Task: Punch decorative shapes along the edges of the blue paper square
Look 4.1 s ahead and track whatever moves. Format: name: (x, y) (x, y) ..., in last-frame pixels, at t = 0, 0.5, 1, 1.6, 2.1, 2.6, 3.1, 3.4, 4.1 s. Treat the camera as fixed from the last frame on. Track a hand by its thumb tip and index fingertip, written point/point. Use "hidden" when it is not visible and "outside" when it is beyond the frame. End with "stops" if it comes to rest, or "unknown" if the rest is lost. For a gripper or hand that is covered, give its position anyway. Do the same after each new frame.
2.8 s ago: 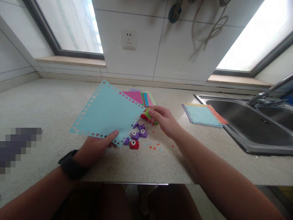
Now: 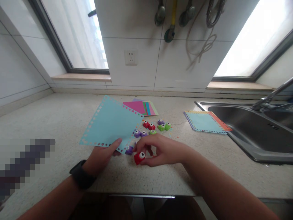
light blue paper square with punched edges: (111, 124) (110, 127) (107, 130) (105, 130) (109, 128) (112, 126) stops
red craft punch: (140, 158) (158, 114) (159, 121) (154, 125) (151, 124) (148, 128) (147, 130) stops
left hand: (121, 139)/(120, 148) (120, 140)/(120, 154) (117, 147)/(121, 149) (107, 149)/(117, 143) (119, 144)/(120, 145) (122, 143)/(121, 150) (123, 144)/(122, 151) (123, 144)/(124, 143) (123, 144)/(124, 143)
right hand: (143, 166)/(140, 157) (162, 116)/(164, 112) (156, 130)/(161, 116) (150, 137)/(156, 123) (149, 132)/(151, 122) (147, 128)/(145, 129) (145, 130)/(146, 133) stops

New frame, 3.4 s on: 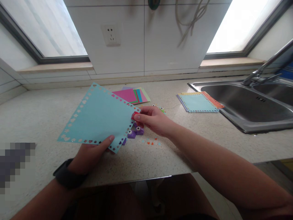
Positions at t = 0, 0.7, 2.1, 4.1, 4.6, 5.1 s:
red craft punch: (136, 117) (136, 117) (136, 118) (136, 118) (138, 123) (139, 124)
left hand: (112, 135)/(114, 134) (113, 135)/(114, 134) (113, 135)/(115, 132) (114, 135)/(115, 142) (114, 135)/(116, 129) (114, 136)/(115, 128)
right hand: (133, 117)/(136, 121) (133, 117)/(136, 121) (132, 117)/(136, 122) (132, 118)/(136, 120) (131, 125)/(140, 121) (132, 130)/(141, 122)

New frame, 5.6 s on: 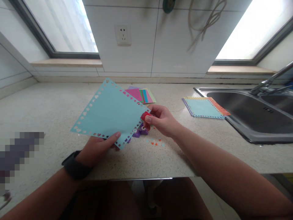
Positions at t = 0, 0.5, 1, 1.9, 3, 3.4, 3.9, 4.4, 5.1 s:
red craft punch: (146, 118) (153, 107) (153, 116) (152, 130) stops
purple craft punch: hidden hidden hidden (158, 109) (158, 109) (159, 109) (163, 100) (171, 91) (172, 93)
left hand: (120, 133)/(118, 145) (120, 132)/(116, 143) (119, 130)/(116, 143) (118, 128)/(115, 139) (117, 127)/(115, 139) (118, 128)/(114, 139) (117, 127)/(115, 139) stops
right hand: (144, 119)/(146, 118) (155, 103)/(152, 107) (147, 120)/(151, 120) (151, 129)/(148, 123) (164, 104)/(162, 103) (160, 109)/(158, 108) (162, 99)/(165, 99) (174, 88)/(177, 89) (171, 90)/(174, 89)

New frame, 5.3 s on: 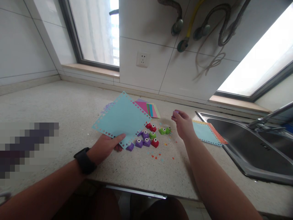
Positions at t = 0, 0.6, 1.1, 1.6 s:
purple craft punch: (176, 113) (174, 114) (176, 112) (166, 118)
right hand: (174, 112)/(175, 111) (172, 113)/(172, 112) (176, 110)/(175, 110) (165, 119)/(164, 115)

